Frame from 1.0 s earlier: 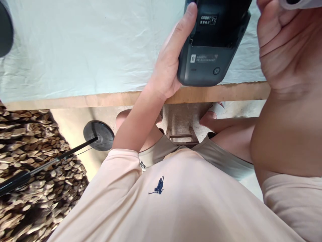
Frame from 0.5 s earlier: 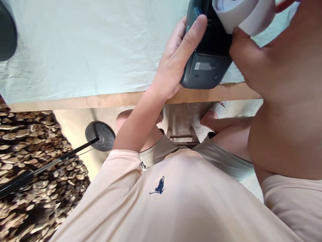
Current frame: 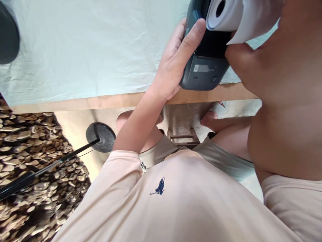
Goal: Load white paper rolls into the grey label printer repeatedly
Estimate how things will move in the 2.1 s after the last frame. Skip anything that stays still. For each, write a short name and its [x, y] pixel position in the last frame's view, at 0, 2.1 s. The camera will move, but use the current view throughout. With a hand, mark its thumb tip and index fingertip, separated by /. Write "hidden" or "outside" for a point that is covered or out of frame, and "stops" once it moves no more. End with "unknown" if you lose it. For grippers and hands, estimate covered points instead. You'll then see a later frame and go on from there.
grey label printer: [207, 47] [214, 37]
white paper roll with narrow core: [234, 15] [210, 68]
left hand: [204, 22]/[235, 25] [183, 94]/[174, 64]
right hand: outside/[282, 5] [259, 4]/outside

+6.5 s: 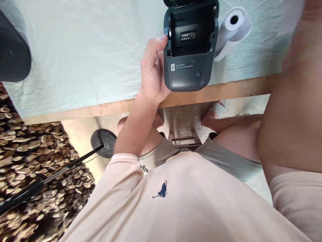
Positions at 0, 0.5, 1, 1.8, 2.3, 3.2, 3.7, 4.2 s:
white paper roll with wide black core: [291, 17] [248, 19] [217, 20] [187, 39] [194, 46] [187, 68] [186, 79] [185, 74]
left hand: [168, 37]/[200, 28] [164, 41]/[188, 35] [180, 44]/[188, 37] [169, 33]/[199, 26] [187, 63]/[187, 29] [177, 45]/[187, 23] [182, 47]/[189, 35] [165, 48]/[173, 60]

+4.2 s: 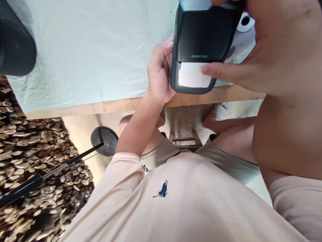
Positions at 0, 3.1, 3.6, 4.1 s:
grey label printer: [202, 46] [198, 41] [202, 43] [200, 52]
white paper roll with narrow core: [246, 26] hidden hidden [225, 17]
white paper roll with wide black core: [194, 74] hidden [264, 10] [264, 10]
left hand: [175, 47]/[181, 60] [177, 32]/[207, 28] [185, 37]/[197, 33] [193, 42]/[202, 33]

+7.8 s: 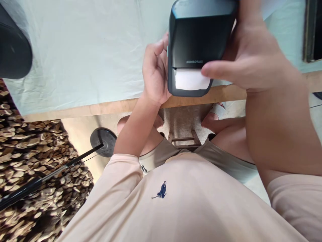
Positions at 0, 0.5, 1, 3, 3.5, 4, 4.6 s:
grey label printer: [197, 47] [202, 50] [201, 51] [185, 40] [187, 38] [195, 49] [196, 47]
white paper roll with narrow core: [191, 78] [205, 48] [204, 49] [234, 46] stops
white paper roll with wide black core: [272, 7] hidden hidden hidden hidden [219, 19] [201, 38]
left hand: [165, 48]/[174, 56] [187, 49]/[194, 35] [189, 50]/[198, 35] [167, 35]/[194, 30] [169, 32]/[194, 23] [182, 42]/[190, 26] [184, 41]/[194, 32]

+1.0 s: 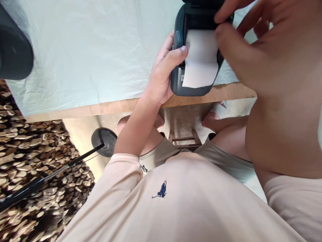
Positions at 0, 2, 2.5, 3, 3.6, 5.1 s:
grey label printer: [199, 50] [183, 40] [185, 38] [193, 48] [194, 46] [199, 39]
white paper roll with narrow core: [202, 48] [232, 44] stops
white paper roll with wide black core: hidden hidden hidden [215, 18] [199, 37] [197, 49]
left hand: [187, 49]/[195, 34] [165, 35]/[192, 29] [167, 32]/[192, 23] [180, 42]/[188, 26] [182, 41]/[192, 31] [193, 67]/[172, 9]

